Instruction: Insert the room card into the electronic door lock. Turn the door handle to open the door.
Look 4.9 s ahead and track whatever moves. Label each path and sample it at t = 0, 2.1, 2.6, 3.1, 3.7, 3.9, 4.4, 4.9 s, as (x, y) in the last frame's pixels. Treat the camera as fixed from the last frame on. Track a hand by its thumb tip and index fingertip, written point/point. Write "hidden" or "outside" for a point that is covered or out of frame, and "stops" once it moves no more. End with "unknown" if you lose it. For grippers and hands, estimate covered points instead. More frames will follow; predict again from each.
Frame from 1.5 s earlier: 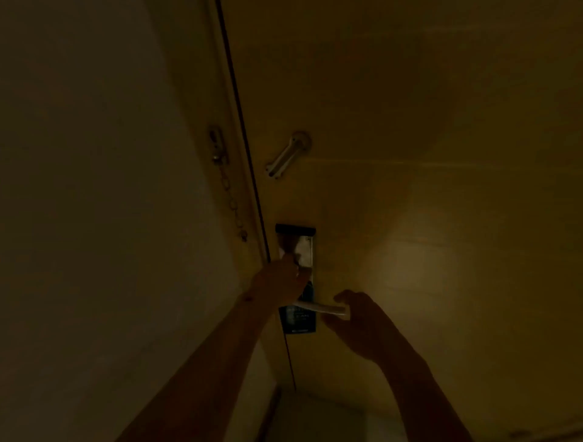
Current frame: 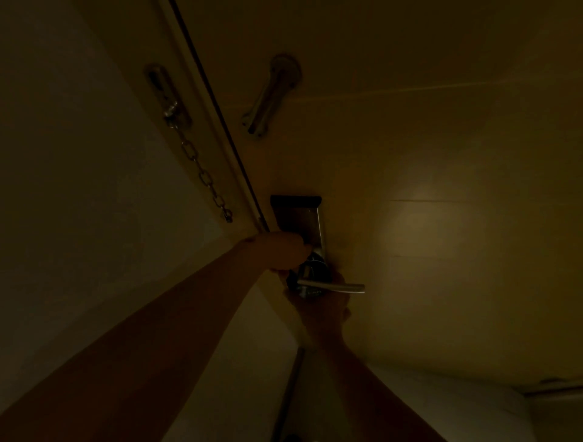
blue door hanger card: (310, 273) (365, 314) (326, 331) (273, 342) (253, 356) (239, 389) outside outside
wooden door: (410, 196) (410, 196) (410, 196) (410, 196) (392, 200) (397, 220) (428, 292) outside
silver lever door handle: (333, 287) (333, 287) (333, 287) (324, 286) (316, 299) (315, 311) (321, 393) outside
left hand: (307, 241)/(298, 256) (322, 261)/(316, 276) (313, 308)/(314, 322) (241, 299)/(248, 294) (217, 319)/(221, 305) (207, 346)/(212, 332) (178, 439)/(186, 441) outside

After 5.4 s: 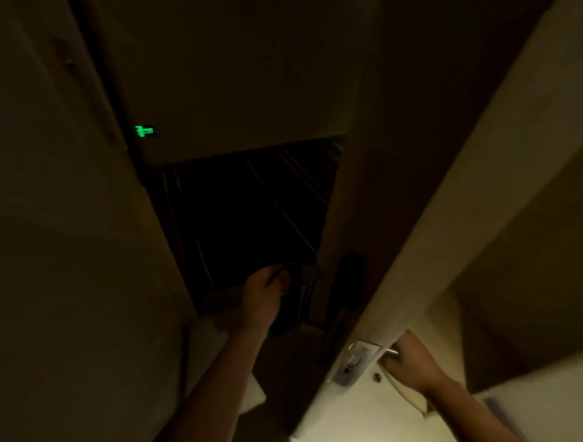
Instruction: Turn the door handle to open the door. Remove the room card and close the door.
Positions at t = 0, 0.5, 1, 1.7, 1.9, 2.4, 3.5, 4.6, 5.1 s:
blue door hanger card: (288, 301) (363, 312) (419, 322) (453, 383) (458, 398) (421, 388) hidden hidden hidden
wooden door: (414, 191) (506, 221) (548, 215) (547, 223) (538, 229) (510, 228) (307, 190) (212, 117) (194, 97)
silver lever door handle: (393, 353) hidden hidden hidden hidden hidden (308, 307) (198, 236) (183, 211)
left hand: (283, 274)/(293, 270) (363, 281)/(375, 281) (421, 294)/(432, 290) (462, 353)/(461, 345) (468, 365)/(468, 356) (413, 368)/(425, 354) (212, 314)/(222, 304) (140, 173)/(131, 163) (150, 172)/(138, 158)
right hand: (379, 356)/(366, 335) (458, 410)/(465, 364) (523, 378)/(549, 362) (535, 377)/(555, 368) (526, 378)/(550, 369) (466, 384)/(501, 374) (296, 313)/(301, 312) (194, 232)/(198, 235) (180, 212)/(190, 213)

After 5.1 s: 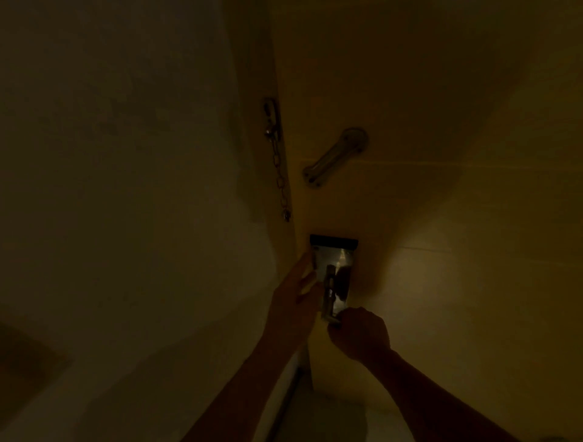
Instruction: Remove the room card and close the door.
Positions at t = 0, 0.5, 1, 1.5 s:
wooden door: (433, 214) (421, 207) (423, 201) (423, 197)
silver lever door handle: (337, 322) (342, 310) (342, 302) hidden
left hand: (313, 283)/(308, 255) (333, 270)/(313, 235) (342, 260)/(320, 224) (352, 255)/(325, 217)
right hand: (333, 321)/(344, 334) (332, 309)/(343, 324) (333, 301)/(342, 314) (335, 293)/(343, 305)

